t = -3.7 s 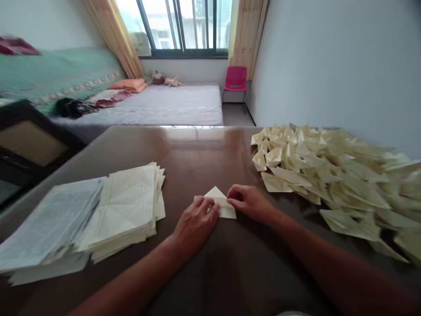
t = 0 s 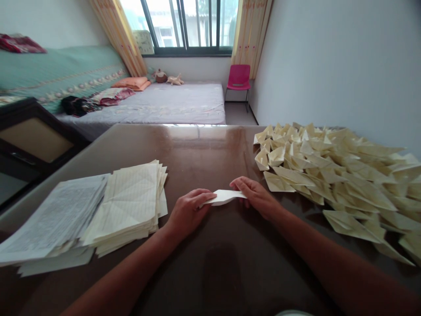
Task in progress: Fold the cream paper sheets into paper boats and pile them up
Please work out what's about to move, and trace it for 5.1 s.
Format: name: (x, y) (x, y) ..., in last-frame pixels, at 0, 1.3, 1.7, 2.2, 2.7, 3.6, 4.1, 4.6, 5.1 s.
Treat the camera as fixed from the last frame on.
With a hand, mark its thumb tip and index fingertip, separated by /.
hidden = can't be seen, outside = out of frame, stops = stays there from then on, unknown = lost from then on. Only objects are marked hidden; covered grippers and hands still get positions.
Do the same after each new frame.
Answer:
left hand: (210, 202)/(217, 197) (223, 208)/(221, 201) (223, 214)/(222, 206) (207, 205)/(211, 203) (212, 205)/(212, 209) (210, 199)/(213, 196) (219, 213)/(228, 202) (222, 214)/(226, 202) (219, 214)/(221, 203)
right hand: (236, 181)/(232, 187) (225, 195)/(226, 195) (224, 206)/(228, 203) (230, 204)/(225, 203) (234, 199)/(229, 202) (234, 192)/(234, 193) (234, 192)/(235, 193) (232, 203)/(225, 198) (244, 207)/(238, 202)

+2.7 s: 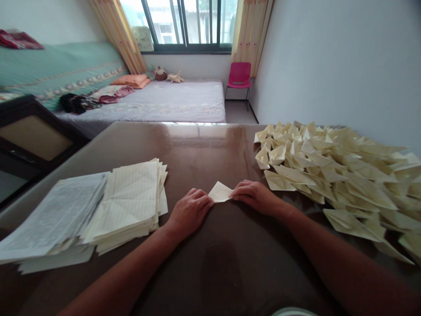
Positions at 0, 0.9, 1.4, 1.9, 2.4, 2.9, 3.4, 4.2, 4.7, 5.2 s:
left hand: (212, 203)/(212, 208) (211, 198)/(213, 194) (219, 211)/(228, 200) (222, 212)/(226, 201) (219, 212)/(221, 201) (218, 208)/(219, 205) (215, 207)/(219, 200) (215, 207)/(217, 204) (215, 207)/(221, 201) (215, 201)/(217, 183)
right hand: (234, 198)/(229, 200) (235, 191)/(235, 191) (234, 191)/(235, 192) (233, 201)/(225, 196) (245, 206)/(238, 201) (237, 195)/(240, 192) (231, 200)/(233, 192) (233, 202)/(229, 203) (231, 195)/(230, 191) (229, 197)/(228, 198)

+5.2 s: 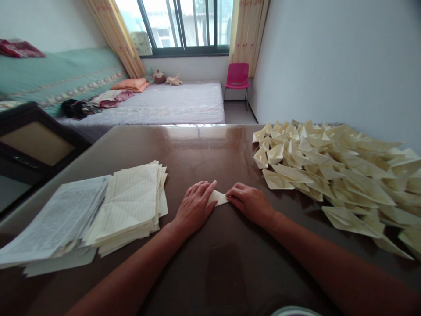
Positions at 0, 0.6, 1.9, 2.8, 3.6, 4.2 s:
left hand: (215, 201)/(216, 183) (215, 204)/(216, 185) (205, 195)/(205, 189) (207, 198)/(209, 199) (209, 204)/(215, 202) (205, 196)/(210, 188)
right hand: (228, 197)/(228, 198) (228, 198)/(227, 198) (236, 197)/(235, 193) (233, 197)/(233, 199) stops

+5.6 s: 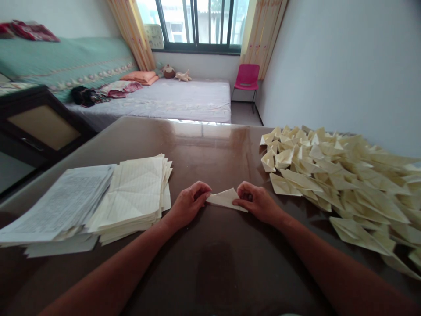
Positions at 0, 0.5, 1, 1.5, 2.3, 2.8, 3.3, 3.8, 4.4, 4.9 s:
folded cream paper sheet: (227, 199) (226, 199) (229, 195) (229, 195) (227, 196) (224, 189) (222, 193) (222, 187) (221, 204) (227, 209)
left hand: (210, 194)/(210, 194) (215, 194)/(212, 194) (214, 194)/(214, 192) (216, 193)/(216, 190) (213, 191)/(205, 206) (209, 189)/(203, 201) (209, 189)/(198, 203) (219, 200)/(218, 178) (223, 210)/(227, 186) (225, 215)/(233, 186)
right hand: (234, 203)/(241, 199) (234, 201)/(241, 198) (235, 196)/(242, 195) (235, 195)/(242, 195) (234, 198)/(238, 197) (236, 195)/(238, 209) (235, 195)/(242, 213) (235, 193)/(238, 211) (226, 215)/(225, 195) (230, 208)/(225, 200)

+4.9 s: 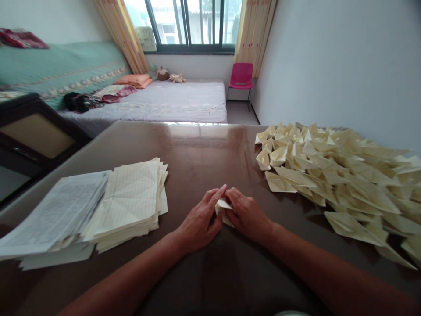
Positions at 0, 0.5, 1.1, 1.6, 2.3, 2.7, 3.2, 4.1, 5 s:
left hand: (222, 216)/(227, 187) (212, 208)/(219, 196) (214, 214)/(219, 207) (215, 218)/(221, 211) (216, 220)/(219, 216) (215, 219)/(216, 217) (217, 222)/(226, 217) (218, 221)/(221, 217) (213, 204)/(215, 197)
right hand: (226, 209)/(221, 201) (229, 206)/(223, 197) (232, 209)/(224, 210) (231, 204)/(218, 196) (234, 205)/(221, 203) (236, 208)/(224, 211) (231, 215)/(222, 215) (232, 217)/(228, 217) (223, 196)/(228, 199)

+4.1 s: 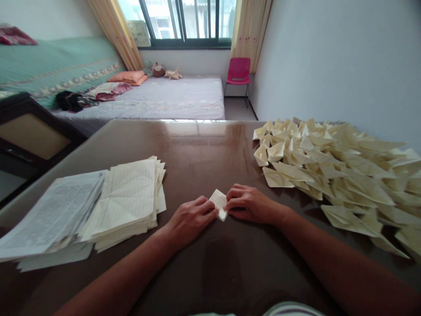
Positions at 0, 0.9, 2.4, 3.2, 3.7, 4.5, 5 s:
left hand: (216, 217)/(219, 213) (211, 201)/(213, 194) (210, 212)/(214, 208) (212, 209)/(212, 183) (214, 203)/(213, 201) (213, 210)/(215, 210) (211, 197)/(214, 190)
right hand: (230, 213)/(227, 213) (221, 193)/(226, 196) (232, 204)/(233, 204) (224, 208)/(225, 209) (223, 203)/(224, 183) (226, 208)/(227, 209) (226, 197)/(224, 194)

